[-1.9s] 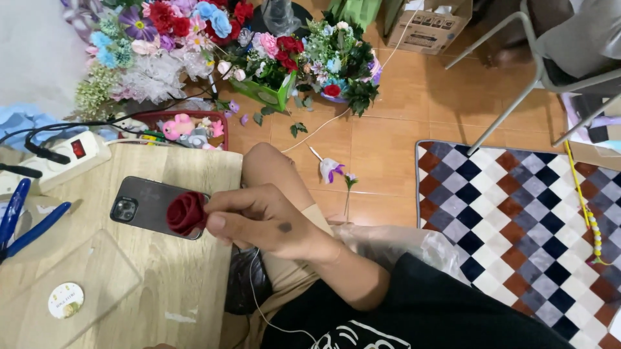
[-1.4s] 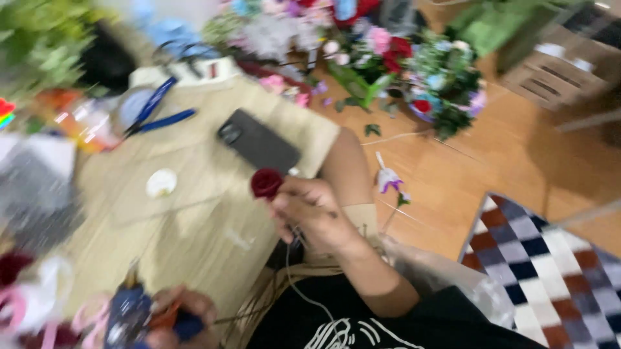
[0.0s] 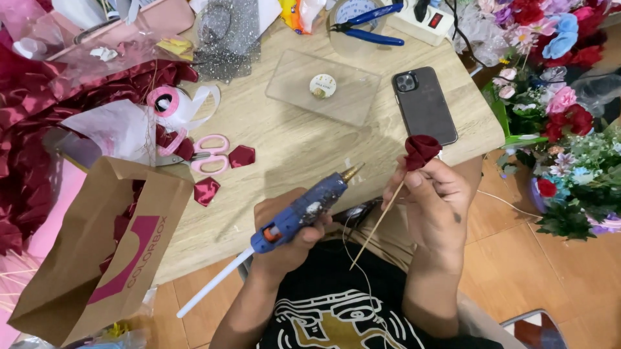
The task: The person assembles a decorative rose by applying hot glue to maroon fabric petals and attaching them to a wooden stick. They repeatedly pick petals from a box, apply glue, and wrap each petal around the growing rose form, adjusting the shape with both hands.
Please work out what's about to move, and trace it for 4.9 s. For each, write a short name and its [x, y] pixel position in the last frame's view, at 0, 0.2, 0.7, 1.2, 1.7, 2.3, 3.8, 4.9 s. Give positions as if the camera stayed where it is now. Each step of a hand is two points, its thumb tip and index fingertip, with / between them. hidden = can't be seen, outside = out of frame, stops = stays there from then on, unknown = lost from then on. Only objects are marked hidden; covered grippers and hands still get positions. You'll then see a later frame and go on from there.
maroon fabric rose on a wooden stick: [420, 153] [390, 145] [264, 117] [259, 107] stops
blue hot glue gun: [301, 211] [265, 224] [199, 212] [199, 214] [289, 236] [297, 236] stops
maroon fabric petal: [242, 156] [242, 156] [242, 156] [265, 161] [359, 183] [355, 186] [351, 185] [350, 182]
left hand: [325, 227]/[325, 222] [276, 241]/[284, 227] [204, 222]/[233, 213] [212, 218]/[235, 214] [309, 235]/[288, 224] [317, 231]/[296, 229] [308, 229]/[279, 241] [308, 233]/[278, 245]
right hand: [410, 176]/[404, 164] [389, 165]/[387, 154] [284, 120]/[276, 119] [264, 166]/[263, 157] [353, 186]/[350, 170] [348, 191]/[344, 176] [342, 191]/[340, 176] [343, 188]/[341, 171]

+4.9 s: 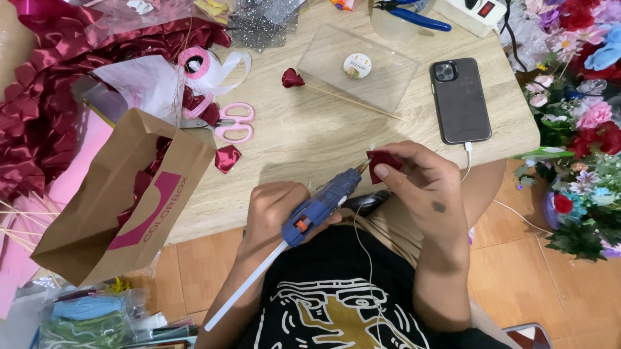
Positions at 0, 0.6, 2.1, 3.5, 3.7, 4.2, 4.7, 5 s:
blue hot glue gun: [320, 207] [317, 204] [319, 204] [317, 139] [322, 146] [306, 139] [301, 139] [303, 147]
maroon fabric petal: [382, 164] [381, 163] [383, 159] [417, 155] [426, 152] [417, 152] stops
left hand: [335, 208]/[304, 216] [337, 209]/[321, 187] [337, 208]/[305, 208] [301, 177]/[307, 135] [310, 186]/[310, 145] [294, 184]/[298, 140] [288, 186]/[290, 142] [306, 175]/[292, 146]
right hand: [376, 169]/[376, 151] [378, 165]/[375, 149] [378, 162]/[378, 146] [420, 159]/[422, 137] [427, 158]/[429, 135] [418, 157]/[419, 136] stops

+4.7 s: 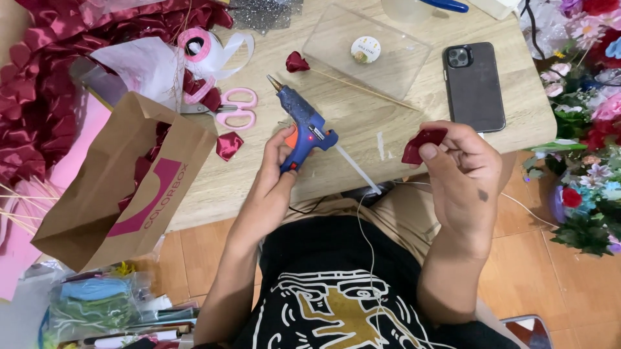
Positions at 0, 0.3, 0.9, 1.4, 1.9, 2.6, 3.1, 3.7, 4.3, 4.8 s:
maroon fabric rose on a wooden stick: [297, 63] [297, 63] [297, 63] [285, 67] [253, 3] [257, 26] [262, 51] [275, 186] [305, 204] [332, 230]
blue hot glue gun: [305, 127] [306, 135] [375, 124] [361, 90] stops
maroon fabric petal: [423, 143] [422, 143] [448, 141] [441, 135] [363, 155] [316, 169] [397, 138] [380, 164] [367, 190] [364, 208]
left hand: [290, 175]/[293, 129] [309, 164]/[295, 134] [366, 142]/[365, 121] [331, 85]/[320, 90] [296, 42]/[282, 29] outside [298, 114]/[292, 81] [270, 195]/[287, 182] [302, 210]/[309, 204] [323, 225]/[327, 219]
right hand: [424, 150]/[426, 126] [424, 148]/[425, 125] [450, 144]/[453, 125] [443, 141]/[445, 121] [363, 158]/[357, 144] [317, 170]/[310, 160] [398, 139]/[396, 131] [383, 170]/[389, 135] [372, 188]/[378, 165] [366, 203]/[366, 181]

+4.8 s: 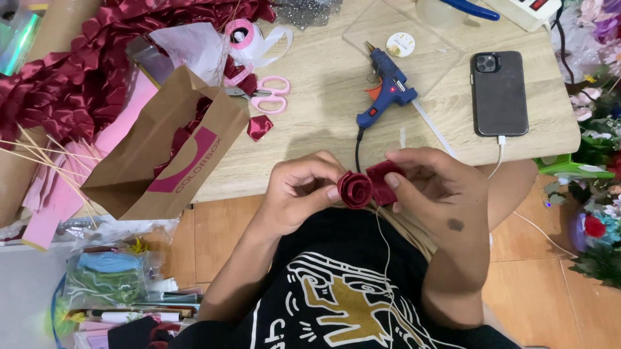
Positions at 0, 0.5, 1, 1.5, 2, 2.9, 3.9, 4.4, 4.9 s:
maroon fabric rose on a wooden stick: [355, 190] [368, 194] [372, 193] [374, 200] [371, 203] [351, 191] [371, 168] [377, 150] [394, 146]
maroon fabric petal: [384, 181] [385, 183] [385, 182] [383, 191] [381, 196] [372, 185] [385, 170] [391, 163] [374, 156]
left hand: [345, 190]/[349, 185] [349, 195]/[350, 185] [354, 194]/[358, 172] [357, 198]/[365, 185] [355, 200]/[364, 189] [338, 189]/[344, 183] [351, 178]/[357, 164] [362, 168]/[367, 168] [366, 169]/[373, 163]
right hand: [387, 177]/[389, 156] [379, 181]/[381, 163] [378, 185]/[377, 166] [382, 189]/[378, 172] [381, 193]/[374, 177] [377, 195]/[364, 177] [394, 172]/[377, 159] [415, 167]/[404, 137] [384, 161]/[411, 130]

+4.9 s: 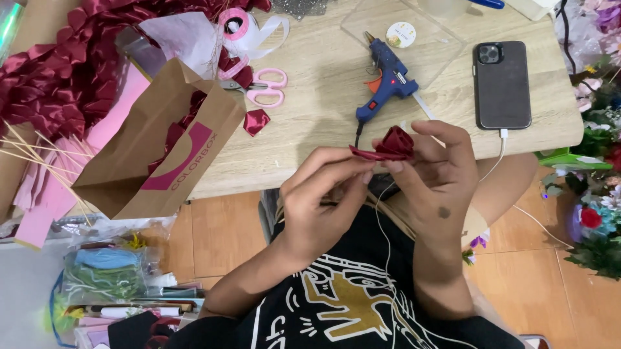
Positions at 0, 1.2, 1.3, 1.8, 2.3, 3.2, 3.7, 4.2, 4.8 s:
maroon fabric rose on a wooden stick: [395, 144] [411, 179] [409, 180] [414, 188] [408, 204] [415, 216] [414, 221] [409, 222] [408, 223]
maroon fabric petal: [374, 154] [399, 207] [397, 208] [399, 214] [399, 226] [402, 239] [402, 243] [401, 243] hidden
left hand: [366, 168]/[373, 162] [371, 199]/[377, 210] [370, 199]/[374, 211] [377, 211]/[371, 210] [376, 216]/[369, 219] [373, 218]/[373, 227] [379, 213]/[375, 223] [388, 214]/[375, 227] [387, 214]/[373, 223]
right hand: [384, 159]/[412, 126] [401, 201]/[416, 162] [405, 195]/[415, 162] [412, 201]/[418, 170] [409, 207]/[404, 188] [434, 211]/[411, 195] [415, 211]/[406, 196] [415, 209]/[396, 204] [406, 201]/[406, 205]

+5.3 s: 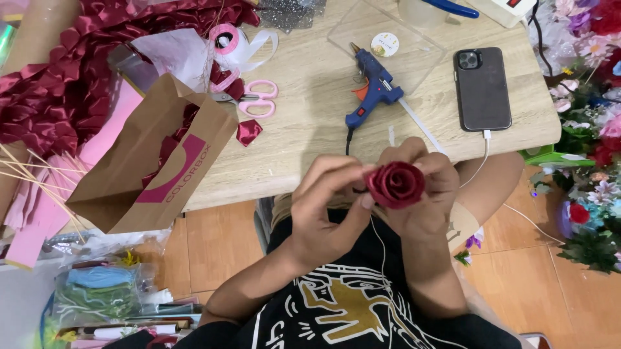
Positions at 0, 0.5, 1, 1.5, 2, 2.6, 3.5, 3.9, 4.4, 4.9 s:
maroon fabric rose on a wooden stick: [396, 184] [351, 185] [360, 193] [363, 209] [374, 183] [378, 176] [372, 173] [376, 160] [238, 129] [267, 109]
left hand: [373, 193]/[371, 171] [357, 199]/[357, 172] [354, 207]/[365, 177] [356, 221]/[372, 183] [354, 196]/[350, 186] [360, 191]/[361, 182] [354, 191]/[353, 171] [364, 183]/[356, 172] [252, 149]/[247, 134] [266, 129]/[260, 116]
right hand: [407, 191]/[411, 174] [361, 195]/[379, 186] [377, 191]/[377, 188] [387, 209]/[390, 202] [374, 195]/[391, 189] [372, 187]/[388, 181] [371, 190]/[398, 170] [368, 177]/[387, 135] [261, 146]/[254, 132] [279, 152]/[278, 146]

